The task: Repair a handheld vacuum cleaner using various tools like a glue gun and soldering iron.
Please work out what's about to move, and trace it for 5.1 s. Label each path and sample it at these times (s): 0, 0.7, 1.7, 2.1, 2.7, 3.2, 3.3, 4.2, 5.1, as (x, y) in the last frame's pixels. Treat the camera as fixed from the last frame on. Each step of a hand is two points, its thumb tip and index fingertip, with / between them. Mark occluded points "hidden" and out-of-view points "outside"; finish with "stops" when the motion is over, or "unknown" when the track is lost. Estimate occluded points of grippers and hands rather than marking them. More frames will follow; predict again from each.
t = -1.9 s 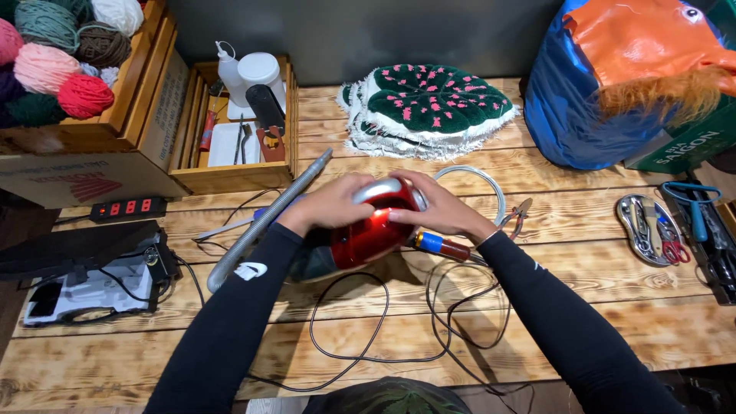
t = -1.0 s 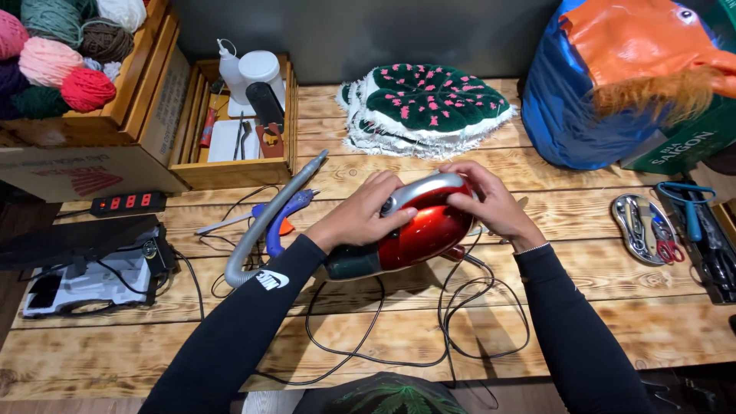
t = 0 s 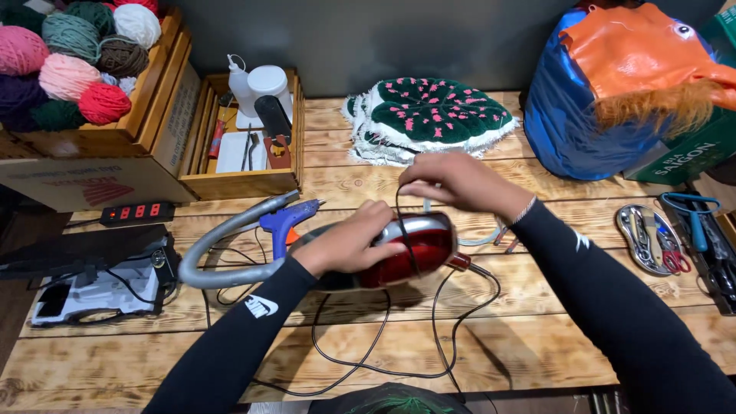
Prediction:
red handheld vacuum cleaner: (385, 253) (348, 223) (372, 271) (349, 224) (371, 262) (353, 237) (346, 234) (340, 230) (352, 278)
black vacuum power cord: (404, 230) (373, 209) (405, 261) (376, 204) (396, 249) (381, 228) (374, 221) (366, 212) (384, 272)
left hand: (399, 250)/(394, 225) (347, 191)/(349, 188) (378, 244)/(382, 231) (348, 192)/(348, 187) (381, 255)/(385, 230) (356, 216)/(357, 198) (351, 209)/(350, 192) (344, 198)/(344, 195) (370, 270)/(379, 247)
right hand: (407, 197)/(405, 189) (403, 248)/(404, 259) (408, 202)/(400, 201) (401, 262)/(407, 280) (407, 183)/(407, 190) (407, 273)/(403, 276) (396, 278)/(396, 287) (423, 343)/(420, 350) (402, 237)/(397, 234)

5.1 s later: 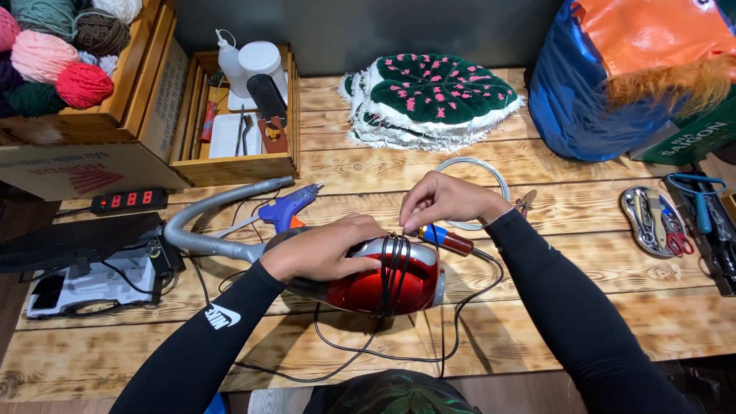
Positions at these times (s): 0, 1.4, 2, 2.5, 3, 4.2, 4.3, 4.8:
red handheld vacuum cleaner: (359, 276) (349, 271) (349, 270) (327, 238) (339, 281) (335, 281) (333, 280) (333, 276)
black vacuum power cord: (393, 271) (378, 265) (374, 257) (351, 229) (363, 279) stops
left hand: (377, 268)/(385, 243) (357, 263)/(363, 235) (344, 258)/(353, 227) (336, 231)/(332, 208) (349, 279)/(356, 253) (378, 278)/(338, 250) (377, 278)/(336, 251) (343, 259)/(337, 255)
right hand: (409, 231)/(404, 228) (395, 229)/(396, 235) (409, 242)/(397, 253) (388, 276)/(392, 289) (389, 271)/(385, 263) (345, 256)/(339, 251) (343, 256)/(338, 250) (340, 250)/(335, 246)

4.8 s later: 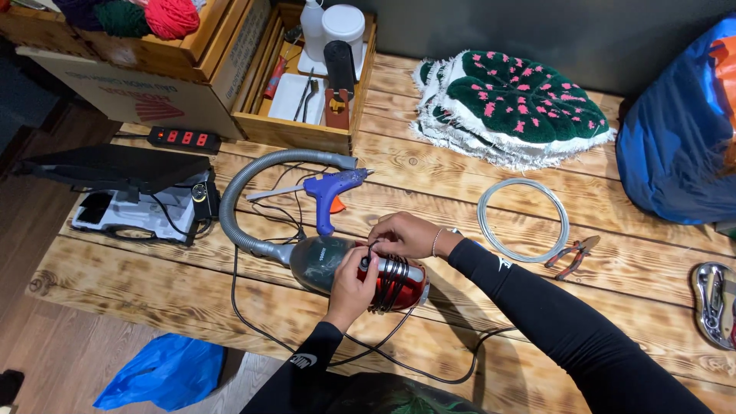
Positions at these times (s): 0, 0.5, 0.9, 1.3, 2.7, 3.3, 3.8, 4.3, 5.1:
left hand: (376, 258)/(372, 252) (362, 247)/(366, 233) (367, 237)/(367, 231) (365, 245)/(371, 242) (381, 245)/(374, 245) (362, 248)/(360, 245) (346, 254)/(345, 258) (332, 290)/(332, 290) (381, 300)/(380, 292)
right hand: (376, 250)/(372, 244) (380, 239)/(372, 234) (402, 261)/(380, 255) (397, 255)/(390, 244) (396, 253)/(399, 250) (393, 256)/(397, 249) (405, 249)/(393, 240) (383, 276)/(387, 252) (380, 272)/(383, 250)

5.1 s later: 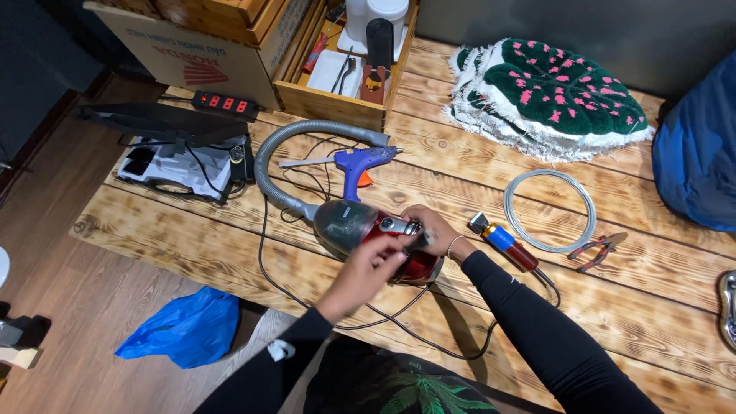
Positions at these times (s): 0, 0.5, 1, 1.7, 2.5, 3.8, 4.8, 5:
black vacuum power cord: (412, 247) (408, 244) (402, 236) (407, 237) (404, 240) (406, 245) (411, 241) (412, 240)
left hand: (403, 260)/(403, 254) (412, 219)/(407, 213) (406, 258)/(392, 242) (404, 261)/(399, 250) (404, 262)/(398, 252) (405, 267)/(399, 256) (411, 271)/(400, 261) (411, 271)/(406, 259)
right hand: (402, 242)/(407, 223) (413, 213)/(403, 214) (405, 222)/(394, 215) (424, 281)/(412, 279) (417, 266)/(416, 259) (404, 220)/(409, 220) (398, 224)/(401, 225) (399, 224)/(400, 224)

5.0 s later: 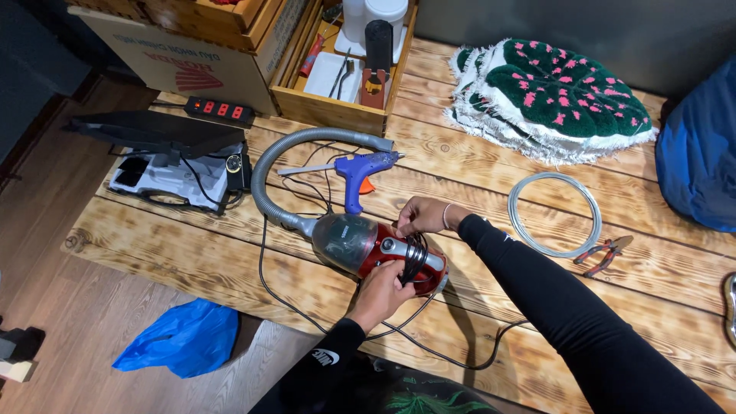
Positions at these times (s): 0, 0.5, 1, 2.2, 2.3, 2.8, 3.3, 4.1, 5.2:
red handheld vacuum cleaner: (381, 252) (378, 250) (377, 249) (374, 252) (372, 252) (379, 251) (393, 254) (513, 220) (275, 174)
black vacuum power cord: (414, 255) (409, 250) (408, 252) (400, 251) (400, 251) (409, 278) stops
left hand: (413, 286)/(408, 274) (411, 281)/(401, 271) (411, 282)/(400, 271) (409, 283)/(402, 272) (409, 282)/(401, 271) (364, 260)/(368, 260) (315, 262)/(320, 263) (271, 182)/(275, 181) (262, 199)/(265, 188)
right hand: (398, 236)/(400, 236) (425, 238)/(425, 253) (413, 255)/(408, 258) (393, 211)/(394, 215) (398, 210)/(397, 215) (393, 229)/(398, 221) (416, 263)/(417, 242) (521, 270)/(527, 254) (321, 184)/(333, 171)

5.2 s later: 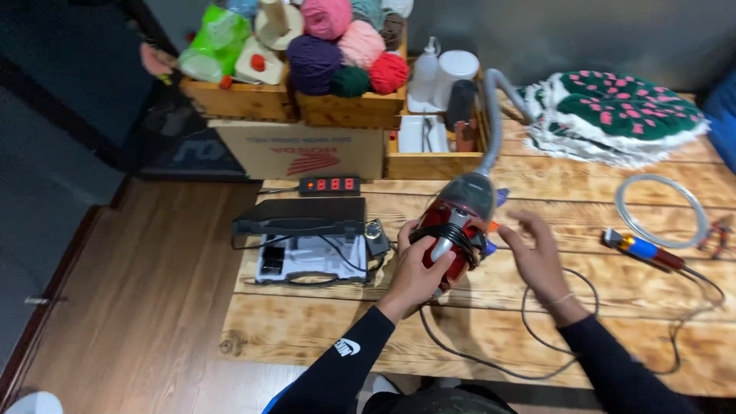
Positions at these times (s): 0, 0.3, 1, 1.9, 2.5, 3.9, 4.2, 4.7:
red handheld vacuum cleaner: (453, 230) (447, 236) (418, 215) (405, 169) (396, 176) (302, 187) (310, 186) (329, 196)
black plastic tool case: (308, 239) (308, 239) (308, 239) (316, 250) (323, 273) stops
black power strip with red sockets: (329, 185) (329, 185) (329, 185) (329, 185) (329, 184) (340, 233) stops
left hand: (451, 256)/(440, 245) (426, 250)/(421, 238) (376, 200)/(377, 191) (330, 234)/(329, 214) (318, 199)/(314, 181) (281, 208)/(261, 166) (282, 210)/(275, 172) (298, 208)/(309, 161)
right hand: (503, 230)/(504, 216) (480, 227)/(468, 200) (420, 218)/(416, 200) (413, 170)/(414, 146) (398, 174)/(400, 153) (290, 188)/(289, 173) (323, 190)/(326, 178) (516, 175)/(519, 181)

